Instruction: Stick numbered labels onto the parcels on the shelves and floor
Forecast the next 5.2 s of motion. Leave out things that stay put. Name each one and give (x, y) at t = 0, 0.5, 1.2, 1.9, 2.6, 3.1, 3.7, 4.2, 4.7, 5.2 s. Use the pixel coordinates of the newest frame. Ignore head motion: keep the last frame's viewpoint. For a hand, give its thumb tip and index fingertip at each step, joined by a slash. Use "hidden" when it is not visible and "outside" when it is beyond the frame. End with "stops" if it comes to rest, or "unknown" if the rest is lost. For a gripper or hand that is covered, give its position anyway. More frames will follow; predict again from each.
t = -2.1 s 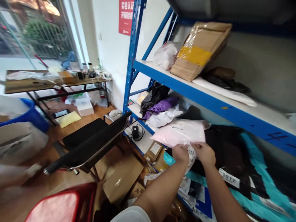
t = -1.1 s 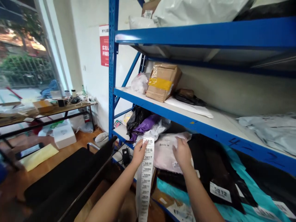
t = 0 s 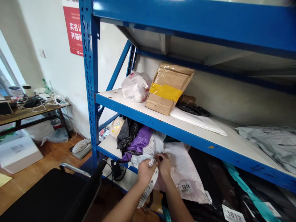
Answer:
long strip of numbered labels: (149, 184) (134, 166) (139, 159) (128, 173) (124, 156) (127, 156) (132, 162) (141, 180) (130, 154) (128, 150)
number label 5015: (152, 162) hidden hidden hidden (158, 157) stops
number label 5016: hidden (136, 149) (138, 145) (141, 145) (142, 146) stops
number label 5017: hidden (137, 157) (141, 152) (137, 157) (127, 146) (129, 145) (129, 148) (132, 145) (123, 134) (123, 134)
number label 5018: hidden (134, 165) (138, 159) (130, 165) (123, 153) (125, 150) (129, 153) (130, 148) (132, 142) (126, 139)
number label 5008: hidden hidden (138, 166) (126, 176) (123, 161) (127, 159) (132, 160) (132, 156) (132, 151) (129, 147)
number label 5009: hidden hidden hidden (120, 183) hidden hidden (133, 169) (142, 187) (128, 157) (127, 154)
left hand: (156, 163)/(153, 169) (135, 147)/(137, 149) (140, 143)/(138, 151) (134, 157)/(127, 164) (125, 146)/(126, 148) (125, 143)/(127, 150) (130, 150)/(131, 156) (132, 158)/(136, 169) (133, 140)/(135, 145) (126, 137)/(131, 140)
right hand: (156, 154)/(155, 155) (143, 141)/(141, 141) (141, 143)/(141, 144) (144, 144)/(143, 145) (128, 144)/(129, 146) (129, 142)/(129, 145) (130, 143)/(129, 145) (131, 141)/(131, 144) (134, 132)/(130, 132) (125, 134)/(126, 136)

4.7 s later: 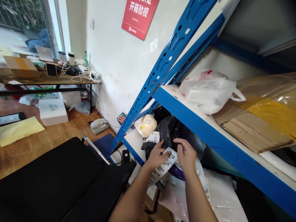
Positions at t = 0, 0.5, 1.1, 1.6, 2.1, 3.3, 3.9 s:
long strip of numbered labels: (163, 166) (162, 161) (161, 161) (161, 163) (161, 163) hidden outside
number label 5018: (171, 155) (164, 148) (160, 144) (161, 144) (159, 142) (161, 144) (194, 193)
number label 5008: (166, 164) (164, 158) (161, 154) (162, 153) hidden hidden hidden
number label 5009: (161, 170) (161, 165) (161, 163) (161, 162) (161, 158) hidden hidden
number label 5010: (156, 175) (158, 173) (160, 172) (160, 170) (161, 166) hidden hidden
number label 5011: (153, 179) (156, 179) (159, 178) (160, 177) (161, 175) hidden hidden
left hand: (171, 152)/(171, 157) (162, 144)/(165, 149) (157, 142)/(160, 147) stops
right hand: (177, 144)/(170, 141) (161, 140)/(161, 143) (163, 141)/(162, 141) (161, 142)/(161, 142) (163, 139)/(162, 140) (160, 138)/(161, 137) outside

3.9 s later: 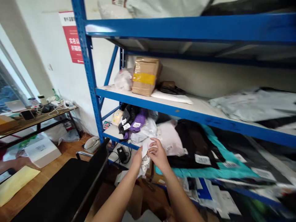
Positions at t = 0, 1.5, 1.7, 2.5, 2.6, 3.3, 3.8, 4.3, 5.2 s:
long strip of numbered labels: (146, 160) outside outside outside outside outside outside outside outside
left hand: (145, 145)/(147, 148) outside unknown
right hand: (147, 153)/(150, 140) outside outside outside outside outside outside outside outside

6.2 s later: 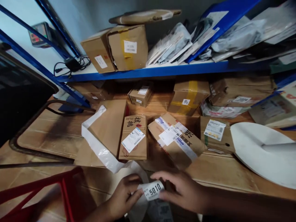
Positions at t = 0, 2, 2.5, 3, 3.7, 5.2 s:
long strip of numbered labels: (156, 200) (115, 194) (117, 203) (106, 221) (111, 210) (120, 209)
number label 5010: (153, 190) (131, 168) (132, 164) (133, 161) stops
number label 5011: hidden hidden hidden (104, 204) (111, 196) (115, 186)
left hand: (142, 187)/(144, 197) (103, 174)/(103, 175) (111, 183)/(112, 188) (104, 210)/(104, 219) (111, 194)/(113, 197) (112, 188)/(111, 178)
right hand: (163, 197)/(153, 180) (134, 162)/(130, 165) (114, 162)/(111, 157) (103, 202)/(101, 196) (111, 195)/(117, 189) (115, 190)/(118, 193)

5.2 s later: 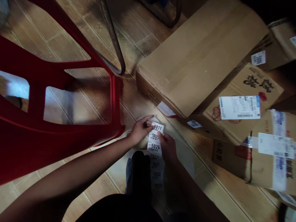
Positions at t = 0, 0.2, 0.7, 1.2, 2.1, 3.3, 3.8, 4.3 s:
long strip of numbered labels: (155, 148) (156, 148) (155, 146) (158, 142) (157, 140) (158, 142) (158, 143) (165, 143)
number label 5011: (157, 128) (158, 127) (158, 125) (158, 125) (161, 122) (148, 93) (148, 88) (148, 88)
left hand: (154, 127)/(155, 117) (156, 126)/(153, 120) (154, 122)/(152, 121) (154, 124)/(152, 123) (157, 120)/(154, 119) (142, 89)/(141, 90) (151, 88)/(144, 88) (173, 137)/(168, 134)
right hand: (157, 131)/(154, 134) (158, 131)/(156, 135) (158, 132)/(157, 131) (161, 133)/(161, 136) (160, 131)/(161, 134) (161, 134)/(162, 134) (162, 134)/(163, 133) (168, 138)/(166, 137)

